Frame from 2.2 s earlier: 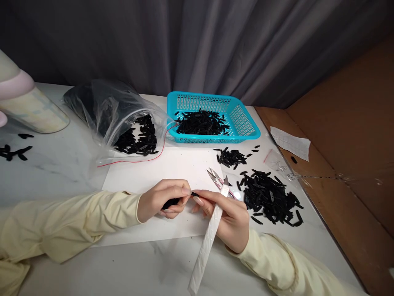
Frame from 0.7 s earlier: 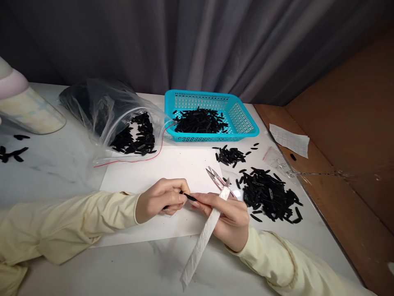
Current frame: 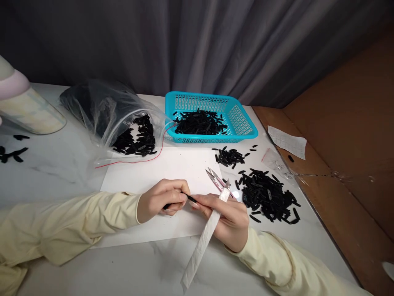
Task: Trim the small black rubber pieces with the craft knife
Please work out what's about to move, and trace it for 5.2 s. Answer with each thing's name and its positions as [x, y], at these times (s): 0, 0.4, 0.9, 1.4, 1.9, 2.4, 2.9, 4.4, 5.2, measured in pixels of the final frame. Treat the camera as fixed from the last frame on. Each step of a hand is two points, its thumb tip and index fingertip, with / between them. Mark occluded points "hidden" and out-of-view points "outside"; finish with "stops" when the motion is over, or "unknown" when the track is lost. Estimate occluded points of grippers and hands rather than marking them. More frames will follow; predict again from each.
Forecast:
white-handled craft knife: [207, 234] [228, 131] [189, 171] [184, 176] stops
handful of black rubber pieces: [167, 206] [166, 195] [164, 193] [168, 202] [175, 204] [174, 202] hidden hidden [171, 204]
small black rubber piece: hidden hidden hidden hidden [200, 193] [194, 193] [195, 184] [194, 192] [191, 193]
left hand: [186, 195]/[182, 202] [181, 189]/[181, 200] [174, 190]/[193, 193] [194, 198]/[203, 187] [199, 184]/[192, 197] [197, 183]/[180, 204] [194, 177]/[183, 194] [191, 187]/[177, 202] [188, 187]/[173, 207]
right hand: [196, 204]/[191, 201] [222, 126]/[221, 125] [204, 177]/[194, 159] [178, 208]/[184, 196] [192, 198]/[207, 203] [193, 197]/[190, 191] [199, 190]/[191, 180] [193, 195]/[194, 195] [196, 196]/[189, 197]

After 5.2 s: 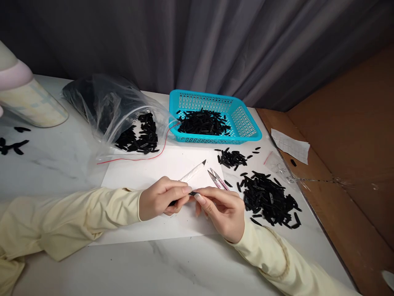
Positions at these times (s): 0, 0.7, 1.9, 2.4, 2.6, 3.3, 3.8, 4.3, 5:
handful of black rubber pieces: [173, 203] [172, 203] hidden hidden hidden [168, 188] [167, 192] [164, 192] hidden
small black rubber piece: [193, 193] [193, 195] [194, 195] [196, 193] [196, 193] [242, 173] hidden hidden hidden
left hand: [190, 187]/[174, 207] [190, 188]/[176, 214] [189, 190]/[182, 207] [189, 189]/[184, 206] [189, 188]/[183, 206] [188, 172]/[184, 184] [185, 174]/[186, 176] [184, 177]/[180, 182] [198, 205]/[176, 229]
right hand: [198, 196]/[191, 197] [201, 194]/[194, 205] [200, 202]/[193, 195] [199, 201]/[194, 193] [198, 201]/[194, 193] [249, 173]/[242, 176] [177, 220]/[164, 206] [171, 205]/[161, 199] [205, 195]/[211, 197]

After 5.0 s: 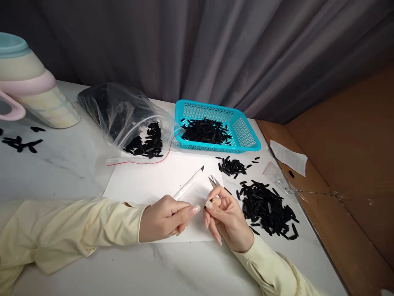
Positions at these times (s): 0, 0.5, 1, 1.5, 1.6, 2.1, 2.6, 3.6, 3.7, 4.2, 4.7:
handful of black rubber pieces: hidden hidden hidden hidden [173, 208] [172, 209] [174, 211] [177, 214] stops
small black rubber piece: [208, 203] [201, 204] [199, 207] [197, 211] [196, 208] stops
left hand: [200, 210]/[177, 232] [196, 186]/[173, 212] [199, 194]/[179, 215] [197, 204]/[181, 224] [196, 201]/[179, 221] [193, 202]/[179, 223] [195, 201]/[179, 226] [197, 198]/[179, 221] [197, 198]/[178, 222] [198, 198]/[181, 220] [198, 196]/[182, 223]
right hand: [206, 200]/[212, 203] [204, 198]/[202, 201] [201, 203]/[198, 199] [201, 198]/[199, 203] [202, 196]/[199, 208] [202, 203]/[200, 216] [202, 203]/[200, 217] [203, 199]/[201, 215] [203, 199]/[201, 215] [203, 201]/[202, 214] [203, 200]/[203, 210]

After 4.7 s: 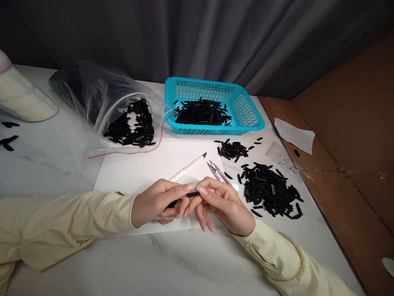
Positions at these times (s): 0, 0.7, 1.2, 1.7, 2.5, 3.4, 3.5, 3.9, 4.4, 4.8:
handful of black rubber pieces: [172, 204] [171, 205] [171, 205] [171, 203] [168, 198] [170, 195] [169, 190] [169, 196] [170, 202] hidden
small black rubber piece: [193, 195] [194, 197] [195, 198] [195, 195] [198, 202] [199, 199] [196, 192] [191, 191] [196, 194] [195, 193]
left hand: [194, 183]/[178, 213] [195, 186]/[184, 213] [195, 189]/[188, 213] [193, 187]/[191, 206] [193, 196]/[198, 214] [200, 201]/[202, 219] [200, 198]/[202, 211] [200, 195]/[190, 212] [196, 188]/[163, 211] [196, 186]/[164, 210]
right hand: [199, 187]/[200, 197] [200, 189]/[202, 196] [203, 190]/[204, 193] [205, 195]/[204, 189] [204, 204]/[208, 191] [204, 198]/[204, 195] [205, 194]/[201, 193] [200, 200]/[187, 193] [201, 197]/[191, 191] [211, 183]/[202, 187]

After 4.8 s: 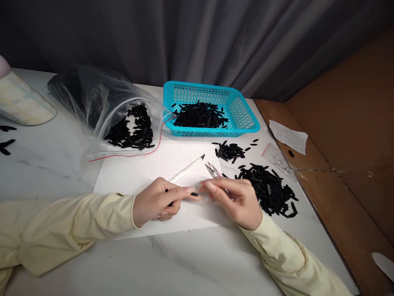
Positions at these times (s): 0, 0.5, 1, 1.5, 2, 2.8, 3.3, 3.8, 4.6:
white-handled craft knife: [185, 171] [184, 174] [246, 172] [259, 191] [259, 206] [259, 199] [259, 199] [244, 239] [222, 242]
small black rubber piece: [194, 194] [194, 202] [193, 201] [192, 194] [193, 192] [192, 190] [192, 191] [190, 187] [191, 183]
left hand: [195, 188]/[164, 211] [198, 195]/[200, 212] [196, 192]/[197, 214] [194, 186]/[196, 205] [193, 185]/[192, 210] [193, 184]/[182, 211] [193, 185]/[187, 210] [192, 180]/[176, 208] [192, 178]/[181, 205]
right hand: [210, 184]/[201, 188] [197, 164]/[196, 168] [220, 184]/[221, 191] [216, 191]/[216, 194] [204, 198]/[220, 210] [204, 195]/[223, 205] [204, 194]/[222, 206] [202, 198]/[204, 210] [199, 197]/[192, 185]

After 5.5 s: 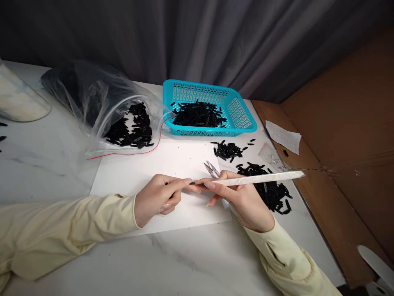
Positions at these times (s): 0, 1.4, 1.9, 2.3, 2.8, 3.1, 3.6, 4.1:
white-handled craft knife: [246, 180] [248, 189] [244, 190] [260, 193] [216, 221] [199, 218] [197, 236] [197, 236]
handful of black rubber pieces: hidden [171, 194] [171, 192] hidden hidden hidden [184, 182] [172, 195]
small black rubber piece: [192, 183] [191, 185] [190, 184] [197, 141] hidden hidden hidden hidden
left hand: [192, 179]/[173, 203] [191, 179]/[185, 202] [189, 179]/[181, 202] [199, 136]/[199, 150] [198, 112]/[194, 118] [210, 110]/[200, 118] [218, 147]/[217, 178] [203, 180]/[201, 196]
right hand: [208, 181]/[222, 192] [203, 187]/[215, 197] [202, 189]/[214, 200] [211, 175]/[212, 183] [205, 187]/[196, 184] [207, 184]/[190, 176] [192, 182]/[195, 180] [203, 204]/[199, 211]

